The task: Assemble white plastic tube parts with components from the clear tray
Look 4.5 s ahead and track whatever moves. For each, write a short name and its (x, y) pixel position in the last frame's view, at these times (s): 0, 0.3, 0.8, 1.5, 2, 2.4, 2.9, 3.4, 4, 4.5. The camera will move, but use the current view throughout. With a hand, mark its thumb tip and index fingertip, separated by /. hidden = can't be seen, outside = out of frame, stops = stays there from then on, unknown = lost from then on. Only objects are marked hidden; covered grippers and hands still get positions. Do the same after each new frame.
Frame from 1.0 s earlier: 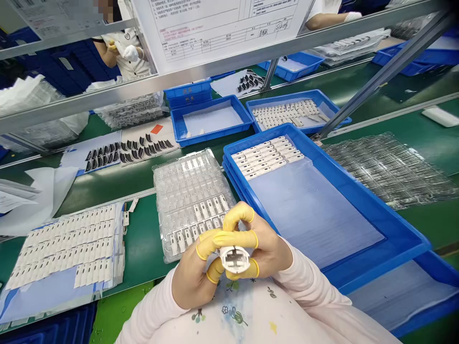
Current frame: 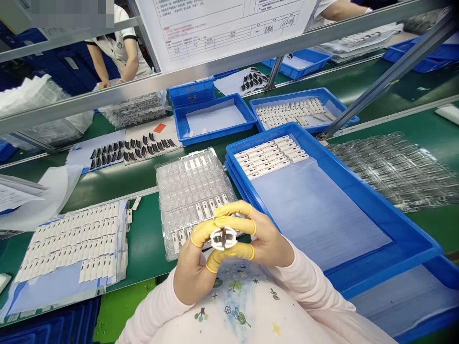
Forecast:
white plastic half-tube shell: (217, 239) (210, 231) (212, 237) (217, 235) (219, 239) (221, 240) (212, 220) (211, 219) (178, 218) (185, 215)
white plastic half-tube shell: (229, 237) (235, 228) (230, 234) (236, 235) (236, 237) (238, 237) (227, 214) (225, 212) (194, 206) (193, 213)
left hand: (222, 249)/(220, 226) (218, 241)/(211, 221) (211, 233)/(217, 218) (211, 231)/(214, 220) (216, 236)/(213, 228) (214, 235)/(211, 217) (204, 214)/(204, 194) (202, 218)/(204, 197) (177, 209)/(176, 206) (188, 212)/(185, 207)
right hand: (224, 253)/(217, 226) (229, 223)/(233, 222) (230, 214)/(227, 221) (237, 211)/(234, 219) (237, 225)/(232, 222) (236, 220)/(230, 220) (220, 196)/(216, 203) (217, 197)/(215, 201) (189, 208)/(191, 204) (190, 214)/(189, 206)

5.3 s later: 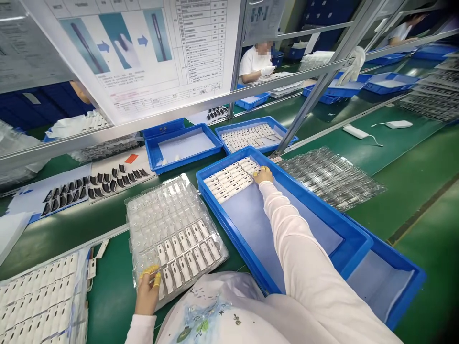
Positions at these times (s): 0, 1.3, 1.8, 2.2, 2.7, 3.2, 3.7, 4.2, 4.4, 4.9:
white plastic half-tube shell: hidden (172, 229) (166, 273) (170, 281) (170, 331) (172, 333) (164, 316) (152, 294) (159, 300) (164, 297)
white plastic half-tube shell: hidden (192, 244) (171, 288) (166, 284) (176, 329) (176, 332) (171, 315) (178, 285) (177, 289) (180, 290)
left hand: (159, 271)/(158, 267) (176, 245)/(166, 224) (169, 293)/(179, 256) (178, 309)/(180, 270) (174, 317)/(184, 297) (173, 316)/(185, 298) (173, 321)/(178, 290) (158, 307)/(162, 280) (155, 307)/(168, 261) (156, 294)/(169, 258)
right hand: (253, 172)/(258, 167) (172, 225)/(180, 226) (161, 259)/(169, 249) (162, 306)/(159, 260) outside/(141, 325) outside/(138, 329) (163, 338)/(146, 304) (172, 287)/(181, 279) (176, 272)/(182, 274) (178, 268)/(182, 275)

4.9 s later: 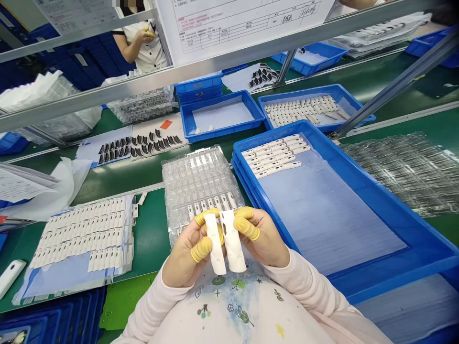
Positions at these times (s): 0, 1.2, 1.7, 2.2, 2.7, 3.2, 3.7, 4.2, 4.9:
white plastic half-tube shell: (215, 244) (222, 247) (216, 234) (212, 216) (222, 252) (222, 270) (182, 213) (173, 212) (173, 216)
white plastic half-tube shell: (233, 242) (240, 242) (233, 226) (227, 212) (245, 255) (246, 272) (205, 210) (181, 211) (184, 214)
left hand: (211, 239)/(216, 214) (211, 233)/(214, 217) (208, 219)/(211, 204) (204, 209)/(206, 193) (229, 266)/(221, 243) (228, 275)/(224, 262) (187, 218)/(182, 208) (176, 208)/(175, 204) (179, 212)/(176, 208)
right hand: (236, 222)/(231, 230) (242, 221)/(234, 223) (231, 211)/(217, 210) (226, 200)/(218, 200) (246, 265)/(247, 257) (248, 278)/(255, 275) (205, 219)/(209, 215) (178, 211)/(180, 206) (193, 202)/(191, 194)

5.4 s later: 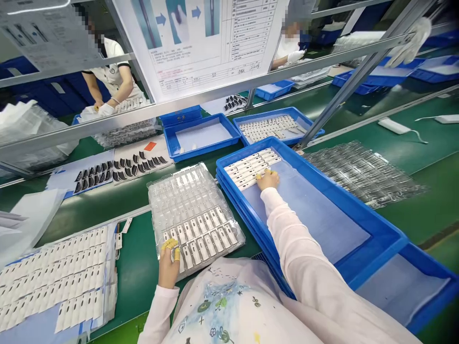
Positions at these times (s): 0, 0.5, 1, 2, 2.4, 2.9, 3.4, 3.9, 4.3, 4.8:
white plastic half-tube shell: hidden hidden (265, 173) (247, 162) (194, 217) (200, 244) (209, 249) (211, 258) (211, 263) (217, 298)
white plastic half-tube shell: hidden hidden (265, 179) (253, 168) (207, 249) (212, 265) (215, 247) (219, 260) (221, 260) (227, 294)
left hand: (176, 249)/(177, 243) (180, 249)/(182, 243) (206, 244)/(210, 239) (199, 237)/(201, 225) (190, 222)/(189, 214) (208, 266)/(213, 242) (216, 267)/(211, 241) (219, 278)/(221, 249) (215, 278)/(216, 247) (221, 294)/(231, 271)
right hand: (258, 175)/(264, 171) (264, 169)/(274, 169) (267, 172)/(269, 171) (244, 164)/(245, 158) (193, 219)/(195, 211) (195, 251)/(180, 234) (201, 258)/(198, 220) (215, 251)/(215, 240) (218, 278)/(204, 248) (223, 300)/(202, 281)

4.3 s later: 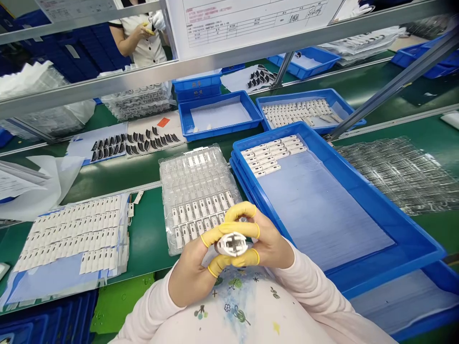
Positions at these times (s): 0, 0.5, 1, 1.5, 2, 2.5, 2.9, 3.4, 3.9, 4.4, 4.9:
white plastic half-tube shell: (225, 245) (233, 279) (231, 274) (216, 240) (217, 240) (220, 237) (220, 233) (219, 228) (224, 237) (227, 244) (223, 238)
white plastic half-tube shell: (240, 244) (248, 281) (248, 274) (241, 281) (237, 237) (236, 241) (236, 236) (232, 232) (243, 238) (242, 242) (240, 228)
left hand: (228, 259)/(232, 230) (235, 276)/(250, 257) (230, 270)/(235, 247) (219, 246)/(219, 230) (222, 256)/(217, 234) (217, 238)/(222, 219) (213, 235)/(218, 219) (211, 230)/(216, 214) (217, 239)/(218, 222) (225, 247)/(216, 227) (216, 221)/(218, 219)
right hand: (234, 261)/(222, 229) (241, 285)/(222, 263) (237, 276)/(228, 255) (237, 298)/(245, 291) (243, 241)/(239, 235) (236, 221)/(235, 226) (240, 213)/(232, 223) (244, 256)/(227, 214) (249, 235)/(238, 221) (248, 237)/(237, 223) (238, 210)/(228, 214)

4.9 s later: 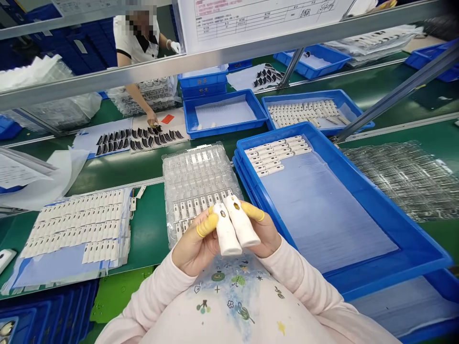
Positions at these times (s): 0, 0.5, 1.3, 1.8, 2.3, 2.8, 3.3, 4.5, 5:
white plastic half-tube shell: (225, 229) (216, 210) (210, 181) (218, 178) (221, 181) stops
white plastic half-tube shell: (242, 222) (232, 205) (225, 172) (228, 176) (228, 179) stops
white plastic half-tube shell: hidden hidden hidden hidden hidden (277, 164) (259, 161) (229, 225) (240, 262)
white plastic half-tube shell: hidden hidden hidden hidden hidden (273, 169) (265, 169) (248, 223) (265, 262)
left hand: (218, 215)/(220, 214) (208, 201)/(214, 190) (215, 177)/(213, 175) (222, 175)/(219, 171) (215, 182)/(213, 179) (201, 211)/(199, 209) (224, 203)/(224, 192) (235, 247)/(239, 217) (240, 256)/(256, 240)
right hand: (240, 204)/(230, 209) (229, 192)/(229, 199) (220, 171)/(222, 168) (225, 177)/(226, 172) (266, 156)/(267, 155) (277, 158)/(282, 159) (262, 154)/(262, 160) (228, 250)/(232, 205) (240, 278)/(233, 239)

